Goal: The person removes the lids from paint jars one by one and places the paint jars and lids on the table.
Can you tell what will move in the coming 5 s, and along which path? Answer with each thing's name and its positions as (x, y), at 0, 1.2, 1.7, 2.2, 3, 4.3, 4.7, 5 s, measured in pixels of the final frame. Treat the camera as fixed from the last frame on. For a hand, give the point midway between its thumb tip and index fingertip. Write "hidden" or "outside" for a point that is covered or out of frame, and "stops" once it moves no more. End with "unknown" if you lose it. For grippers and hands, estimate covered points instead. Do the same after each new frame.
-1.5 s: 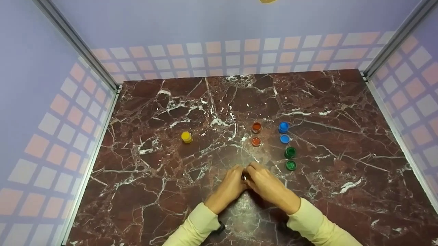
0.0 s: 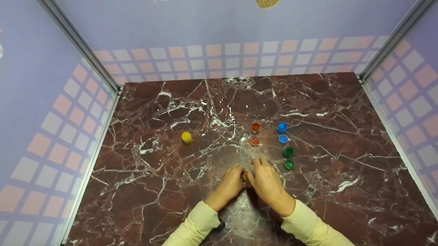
right hand: (248, 165) (242, 172) (242, 178) (243, 179) (246, 168) (241, 178) stops

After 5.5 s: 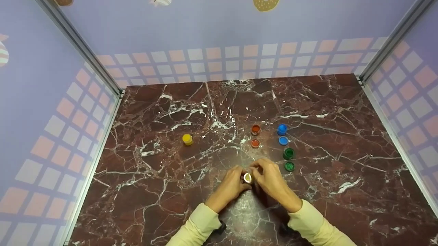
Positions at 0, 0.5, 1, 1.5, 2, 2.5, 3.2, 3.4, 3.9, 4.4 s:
right hand: (249, 166) (245, 171) (244, 175) (243, 178) (244, 180) (246, 170) (243, 172) (243, 173) (242, 176) (242, 179)

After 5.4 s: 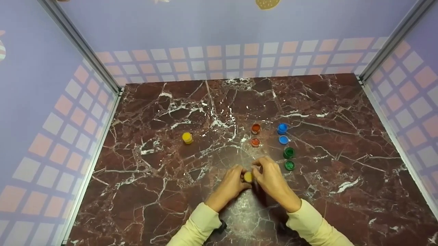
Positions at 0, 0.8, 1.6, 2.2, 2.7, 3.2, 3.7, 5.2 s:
ochre paint jar: (247, 179) hidden hidden hidden hidden (248, 178) (249, 178) (259, 160)
ochre paint jar lid: (248, 177) hidden hidden hidden hidden (257, 177) (261, 176) (270, 178)
left hand: (246, 177) (243, 176) (243, 176) (246, 176) (247, 175) (247, 176) (248, 177) (258, 159)
right hand: (250, 164) (243, 173) (243, 176) (243, 177) (244, 177) (253, 175) (259, 172) (266, 174)

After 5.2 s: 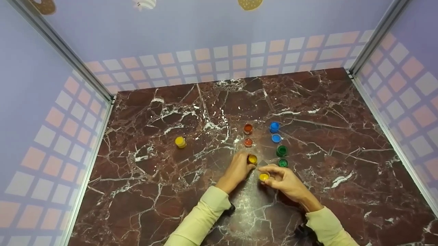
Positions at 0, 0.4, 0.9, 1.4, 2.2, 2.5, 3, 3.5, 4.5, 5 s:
ochre paint jar lid: (264, 178) (263, 177) (258, 175) (258, 174) (254, 172) stops
left hand: (251, 159) (252, 156) (252, 155) (251, 154) (245, 153) (237, 154) (214, 152) (193, 149) (177, 137) (182, 135)
right hand: (259, 173) (259, 173) (254, 172) (254, 171) (251, 169) stops

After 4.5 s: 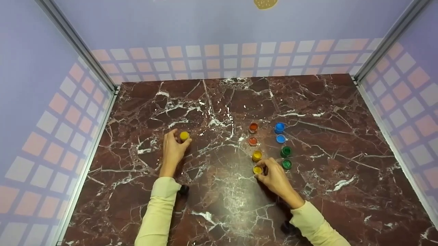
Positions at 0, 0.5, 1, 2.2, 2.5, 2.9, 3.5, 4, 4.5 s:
yellow paint jar: (185, 137) (185, 137) (185, 138) (195, 153) (201, 160) (210, 168) (223, 180) (230, 184) (230, 185)
yellow paint jar lid: (184, 135) (185, 135) (185, 136) (195, 152) (201, 159) (210, 166) (223, 178) (231, 183) (231, 184)
left hand: (181, 131) (186, 130) (186, 133) (197, 150) (203, 157) (213, 165) (222, 176) (228, 180) (228, 183)
right hand: (254, 168) (254, 168) (254, 168) (257, 164) (255, 164) (247, 166) (233, 172) (227, 178) (227, 180)

